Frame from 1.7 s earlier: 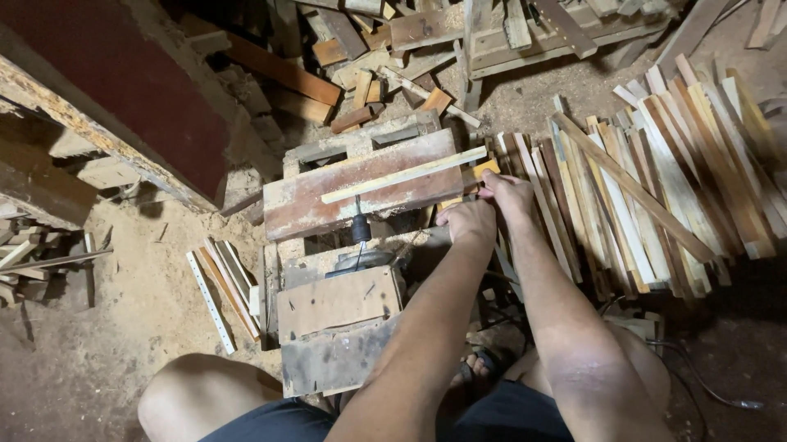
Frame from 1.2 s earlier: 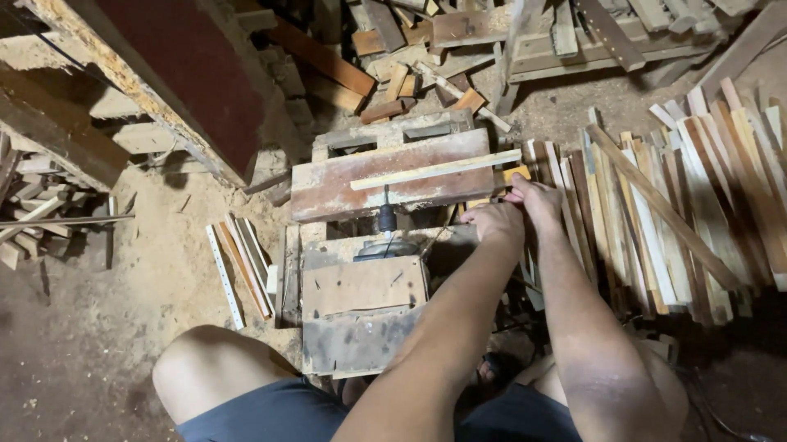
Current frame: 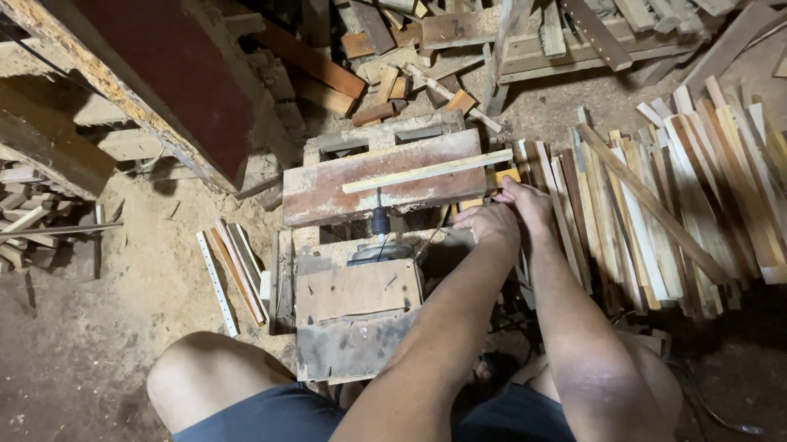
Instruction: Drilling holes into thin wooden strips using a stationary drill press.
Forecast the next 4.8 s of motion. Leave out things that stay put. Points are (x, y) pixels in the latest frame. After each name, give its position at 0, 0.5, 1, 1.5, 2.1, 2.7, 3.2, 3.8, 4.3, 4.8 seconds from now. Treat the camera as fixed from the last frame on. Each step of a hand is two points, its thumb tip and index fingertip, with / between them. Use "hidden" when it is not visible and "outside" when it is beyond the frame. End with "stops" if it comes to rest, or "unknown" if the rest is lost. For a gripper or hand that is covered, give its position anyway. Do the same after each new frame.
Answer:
pale thin wooden strip: (428, 171) (428, 171) (408, 169) (420, 164) (439, 160) (439, 164) stops
left hand: (501, 218)/(483, 218) (513, 221)/(506, 219) (338, 171)/(335, 164) (350, 182)/(350, 175) (362, 183)/(362, 176) (360, 182)/(360, 174) (416, 192)/(418, 173) (479, 193)/(472, 195) (480, 189)/(477, 187) (504, 185)/(487, 178)
right hand: (504, 180)/(507, 189) (552, 158)/(540, 176) (420, 176)/(417, 159) (411, 177)/(407, 162) (402, 179)/(407, 163) (401, 178)/(405, 154) (529, 177)/(518, 176) (495, 182)/(496, 183) (493, 181)/(496, 185) (536, 167)/(523, 184)

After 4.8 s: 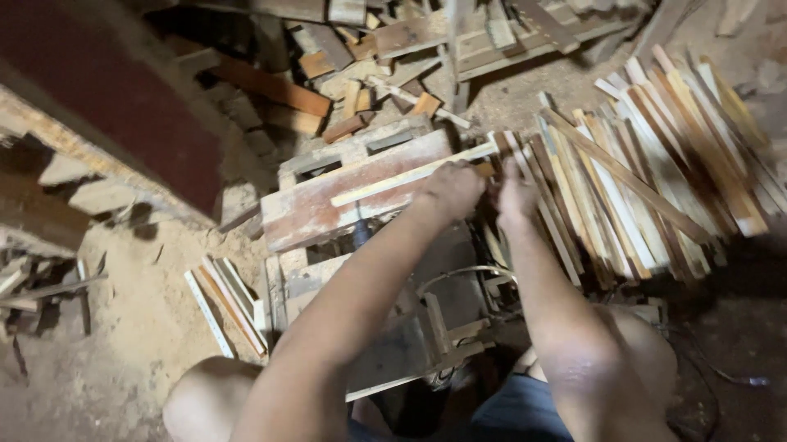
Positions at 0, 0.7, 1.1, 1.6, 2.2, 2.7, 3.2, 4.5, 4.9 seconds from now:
pale thin wooden strip: (414, 174) (418, 177) (429, 176) (435, 176) (437, 178) (438, 181) (424, 180) (418, 180) (407, 179)
left hand: (485, 183)/(467, 177) (335, 215)/(328, 196) (350, 207)/(346, 195) (354, 206)/(352, 201) (358, 207)/(355, 203) (356, 211)/(355, 208) (350, 207)/(346, 201) (344, 210)/(342, 206) (336, 207)/(334, 200)
right hand: (513, 161)/(503, 179) (388, 198)/(385, 177) (388, 196)/(386, 182) (389, 198)/(392, 182) (391, 198)/(394, 185) (398, 200)/(401, 188) (394, 197)/(400, 179) (391, 192)/(398, 179) (397, 189)/(403, 172)

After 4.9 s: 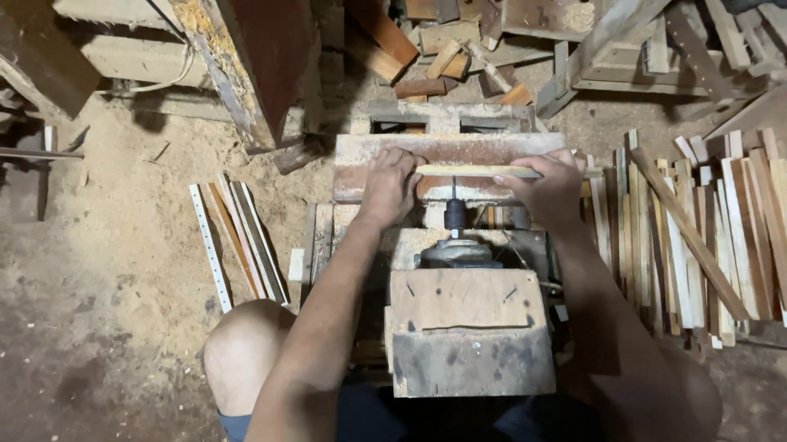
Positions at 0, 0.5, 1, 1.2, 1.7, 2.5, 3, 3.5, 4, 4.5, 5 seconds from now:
pale thin wooden strip: (499, 171) (496, 175) (496, 178) (492, 179) (481, 170) (477, 175) (475, 177) (474, 169) (473, 173) (473, 181) (465, 165)

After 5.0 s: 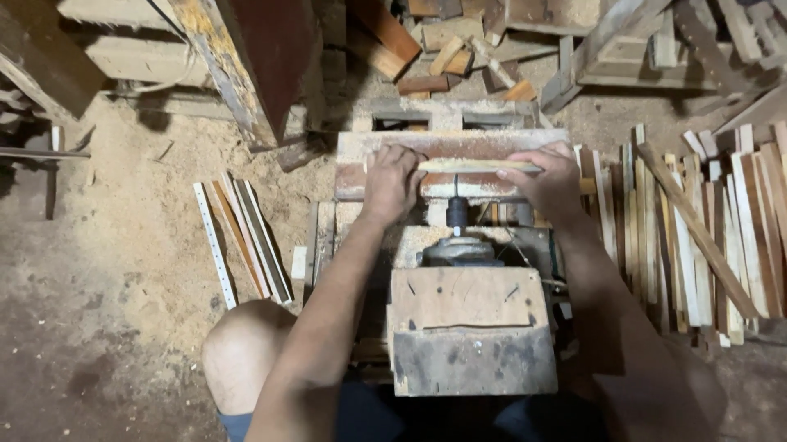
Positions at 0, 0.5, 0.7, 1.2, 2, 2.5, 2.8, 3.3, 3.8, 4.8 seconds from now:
pale thin wooden strip: (470, 166) (466, 171) (466, 173) (462, 169) (450, 171) (448, 174) (443, 165) (432, 169) (432, 174) (418, 168)
right hand: (503, 175)/(513, 159) (501, 180)/(509, 168) (501, 182)/(509, 170) (503, 178)/(510, 157) (497, 178)/(503, 167) (499, 183)/(505, 170) (498, 173)/(505, 156) (485, 177)/(490, 163) stops

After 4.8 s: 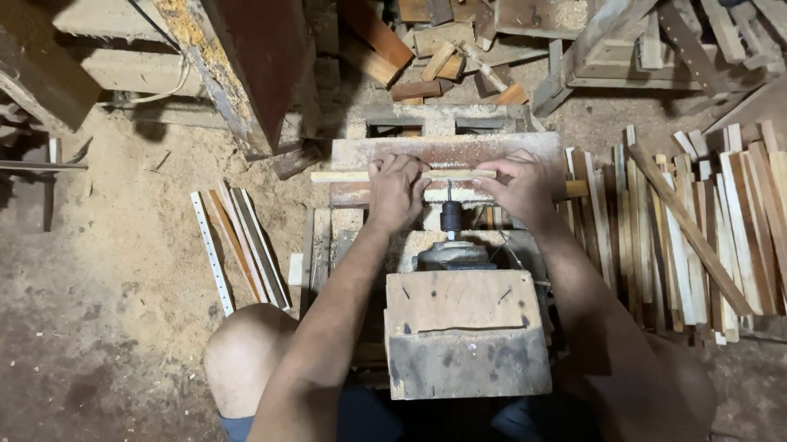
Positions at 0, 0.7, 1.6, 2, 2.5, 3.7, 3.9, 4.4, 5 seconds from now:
pale thin wooden strip: (411, 176) (410, 176) (394, 177) (393, 181) (385, 173) (378, 180) (377, 181) (357, 198) (194, 243)
left hand: (427, 181)/(425, 174) (426, 180)/(423, 175) (426, 180)/(423, 176) (427, 185)/(424, 180) (421, 182)/(421, 173) (426, 184)/(424, 178) (425, 188)/(424, 181) (360, 205)/(356, 193) (165, 221)/(175, 220)
right hand: (478, 184)/(481, 171) (481, 184)/(485, 163) (472, 185)/(472, 171) (472, 187)/(474, 174) (472, 180)/(469, 168) (469, 184)/(466, 173) (468, 186)/(465, 175) (463, 183)/(457, 164) (202, 286)/(210, 273)

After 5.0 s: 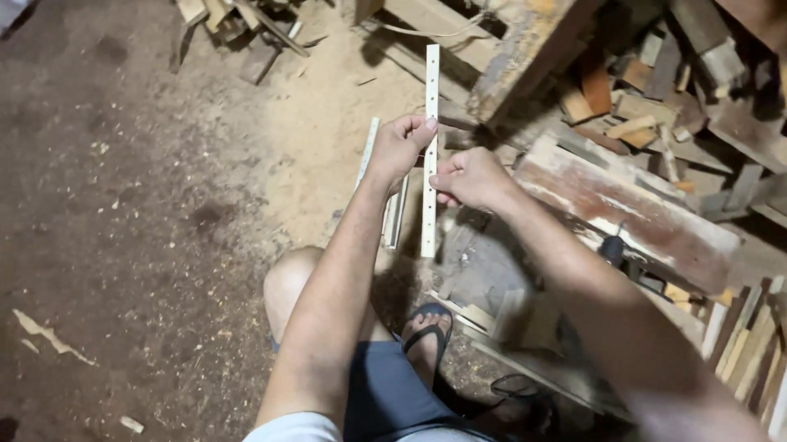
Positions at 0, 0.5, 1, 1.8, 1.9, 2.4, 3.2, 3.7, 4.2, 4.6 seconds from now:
pale thin wooden strip: (430, 151) (401, 170) (376, 165) (381, 178) stops
tan thin wooden strip: hidden hidden hidden hidden hidden hidden (754, 422) (763, 425) outside (701, 242)
left hand: (431, 123)/(431, 127) (395, 180)/(397, 174) (385, 166)/(382, 164) (646, 177)/(641, 157) (733, 201)/(735, 177) outside (778, 428)/(751, 415) (786, 425)/(766, 411) outside (647, 173)/(644, 159)
right hand: (435, 183)/(439, 178) (402, 191)/(399, 195) (397, 184)/(399, 174) (738, 235)/(743, 203) outside outside outside outside outside (738, 320)/(756, 302)

